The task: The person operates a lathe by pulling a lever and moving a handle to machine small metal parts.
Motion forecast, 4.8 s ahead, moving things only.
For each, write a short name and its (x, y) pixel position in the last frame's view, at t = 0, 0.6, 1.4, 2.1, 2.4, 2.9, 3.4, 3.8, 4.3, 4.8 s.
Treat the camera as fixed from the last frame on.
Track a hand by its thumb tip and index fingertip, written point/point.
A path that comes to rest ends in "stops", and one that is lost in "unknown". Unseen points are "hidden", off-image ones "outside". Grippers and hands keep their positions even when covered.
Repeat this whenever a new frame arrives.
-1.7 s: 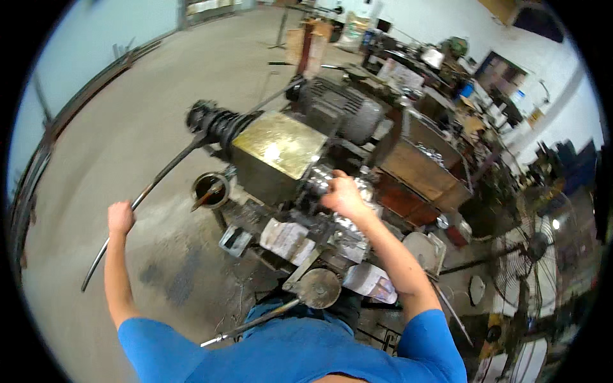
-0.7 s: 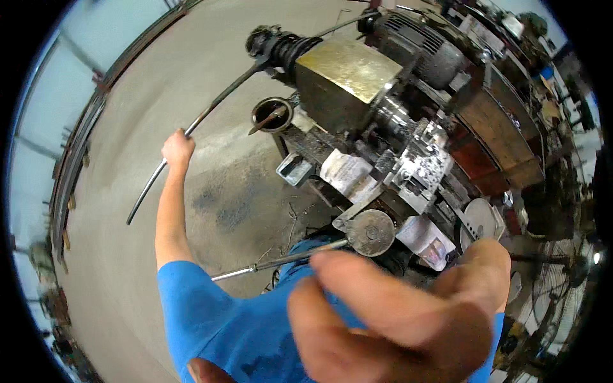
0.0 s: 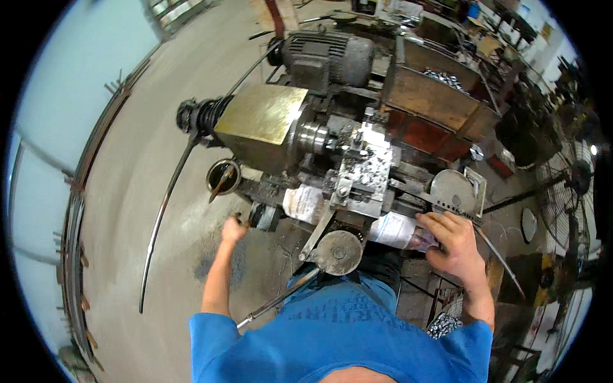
long curved clamping lever: (160, 215) (160, 215) (160, 215) (160, 215) (160, 215) (189, 232) (191, 208) (182, 202) (180, 199) (190, 173)
steel feed lever on a round disc: (500, 259) (496, 258) (453, 295) (499, 255) (504, 261) stops
short black switch handle: (241, 221) (242, 215) (248, 215) (253, 214) stops
lathe tool carriage: (365, 170) (348, 166) (340, 166) (351, 168) (365, 167) stops
small metal part: (331, 142) (331, 142) (331, 142) (331, 142) (331, 142) (320, 140) (449, 67) hidden hidden hidden
left hand: (245, 223)/(237, 216) (238, 224)/(233, 217) (246, 220)/(239, 212) (255, 223)/(248, 219) (232, 212)/(228, 205) (201, 225)/(188, 227) (202, 208)/(201, 208) (189, 204)/(188, 206) (184, 197)/(184, 200) (198, 197)/(197, 201)
right hand: (432, 250)/(421, 220) (493, 263)/(499, 259) (452, 297)/(461, 294) (477, 246)/(491, 230) (410, 190)/(411, 165) (327, 159)/(328, 152) (442, 105)/(445, 77) (483, 274)/(485, 272) (434, 313)/(438, 312) (442, 308)/(445, 307)

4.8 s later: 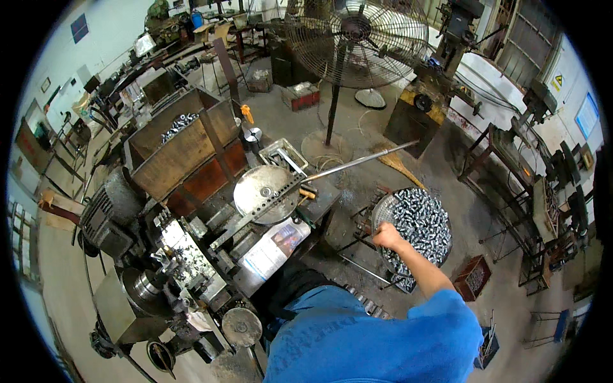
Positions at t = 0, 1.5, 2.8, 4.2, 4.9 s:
long curved clamping lever: (146, 375) outside outside outside outside
steel feed lever on a round disc: (364, 159) (364, 159) (374, 205) (359, 158) (362, 154)
lathe tool carriage: (189, 260) (189, 260) (202, 261) (205, 256) (190, 260)
small metal part: hidden (168, 249) (171, 268) (171, 268) (165, 269)
left hand: (169, 382)/outside outside (232, 379)/(228, 378) (216, 355)/(209, 357) outside
right hand: (374, 238)/(375, 235) (157, 284)/(158, 277) (370, 212)/(373, 203) (315, 173)/(311, 160) (172, 286)/(170, 281)

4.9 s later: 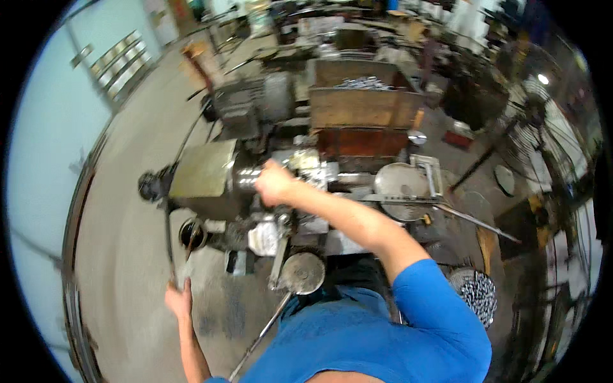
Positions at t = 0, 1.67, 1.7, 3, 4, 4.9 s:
long curved clamping lever: (174, 282) (157, 246) (157, 247) (173, 275) (177, 283) (150, 292)
small metal part: hidden hidden hidden (398, 226) (267, 172) (266, 181)
left hand: (182, 283)/(169, 284) (169, 253)/(170, 257) (169, 253)/(170, 256) (178, 265)/(178, 270) (185, 289)/(176, 285) (233, 274)/(228, 268)
right hand: (269, 197)/(269, 192) (437, 283)/(440, 282) (437, 284)/(440, 282) (408, 239)/(399, 225) (267, 189)/(268, 182) (415, 201)/(413, 191)

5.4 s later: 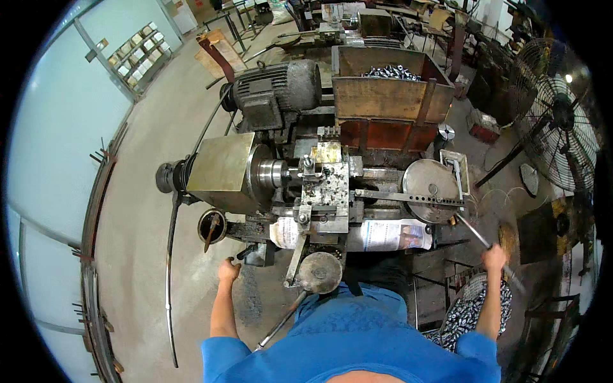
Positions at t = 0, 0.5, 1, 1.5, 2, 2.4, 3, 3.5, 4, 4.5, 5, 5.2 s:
long curved clamping lever: (169, 280) (169, 280) (169, 280) (169, 280) (183, 279) (189, 274) (183, 252) (182, 256) (182, 265) (193, 268) (196, 282) (195, 278)
steel feed lever on a round disc: (492, 251) (458, 287) (495, 238) (504, 229) stops
small metal part: (292, 172) (292, 172) (292, 172) (292, 172) (282, 172) (307, 132) hidden hidden hidden hidden hidden hidden
small metal part: hidden hidden hidden hidden hidden hidden hidden hidden hidden (472, 232) (298, 164) (297, 163)
left hand: (239, 264)/(233, 258) (241, 258)/(232, 252) (257, 251)/(248, 255) (253, 263)/(246, 259) (193, 273)/(183, 278) (198, 268)/(196, 268) (191, 253)/(191, 256) (189, 256)/(189, 257) (188, 260)/(189, 262) (200, 262)/(201, 264) (206, 282)/(198, 282) (205, 283)/(198, 285)
right hand: (487, 256)/(491, 252) (452, 293)/(460, 289) (495, 242)/(500, 235) (437, 200)/(438, 179) (293, 190)/(293, 185) (318, 154)/(323, 144) (488, 267)/(492, 263) (473, 297)/(477, 296) (467, 287)/(472, 285) (471, 249)/(468, 239) (308, 185)/(305, 176) (302, 185)/(302, 175)

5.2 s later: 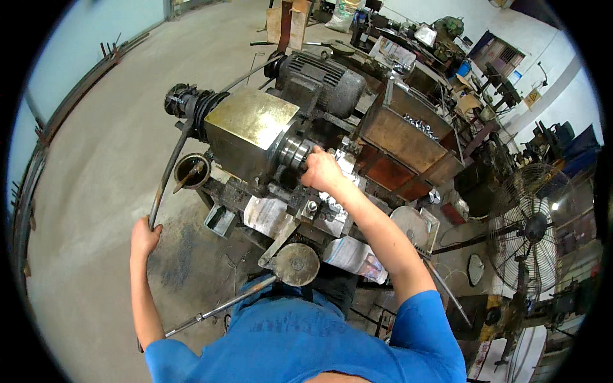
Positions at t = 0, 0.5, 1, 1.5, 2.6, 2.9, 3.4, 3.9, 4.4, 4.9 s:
long curved clamping lever: (152, 216) (120, 194) (125, 202) (125, 202) (125, 202) (125, 202) (125, 202) (148, 213) (156, 152) (161, 149)
steel feed lever on a round disc: (449, 292) (449, 292) (449, 292) (440, 298) (437, 297) (448, 293) stops
lathe tool carriage: (333, 199) (333, 199) (333, 199) (313, 195) (301, 193) (311, 193) (335, 191) stops
left hand: (160, 227)/(151, 226) (116, 204)/(115, 201) (211, 225)/(205, 217) (196, 224)/(194, 215) (215, 221)/(205, 221) (215, 224)/(208, 218) (142, 172)/(139, 167) (158, 220)/(151, 220) (164, 188)/(163, 191) (171, 185)/(169, 188)
right hand: (310, 177)/(313, 168) (308, 169)/(312, 163) (400, 222)/(404, 214) (433, 299)/(439, 297) (433, 296)/(438, 293) (435, 286)/(445, 279) (318, 185)/(319, 170) (311, 173)/(315, 169) (403, 206)/(420, 185) (398, 334)/(401, 337)

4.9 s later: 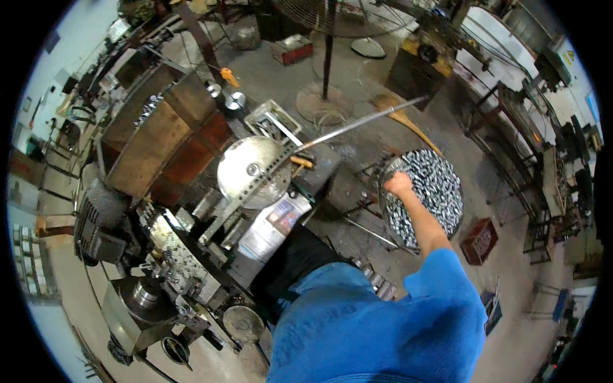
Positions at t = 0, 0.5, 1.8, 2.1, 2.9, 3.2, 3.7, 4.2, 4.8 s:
long curved clamping lever: (161, 373) (160, 379) outside outside outside stops
steel feed lever on a round disc: (366, 119) (366, 119) (366, 119) (366, 119) (366, 119) (366, 118) (370, 198) (373, 168) (356, 120)
lathe tool carriage: (180, 254) (180, 254) (180, 254) (180, 254) (180, 254) (202, 239) (193, 257) (194, 259) (196, 248)
small metal part: hidden (313, 202) (157, 271) (152, 275) (157, 277) stops
left hand: (187, 372)/(191, 372) (175, 366)/(172, 363) outside outside (223, 345)/(217, 339) (222, 348)/(215, 347) (236, 361)/(231, 361) (222, 345)/(213, 344) (227, 336)/(221, 339)
right hand: (389, 185)/(395, 180) (324, 208)/(316, 199) (172, 280)/(164, 271) (159, 286)/(158, 276) (251, 189)/(239, 178) (364, 132)/(362, 119) (371, 206)/(375, 195) (371, 172)/(375, 162) (326, 133)/(320, 116)

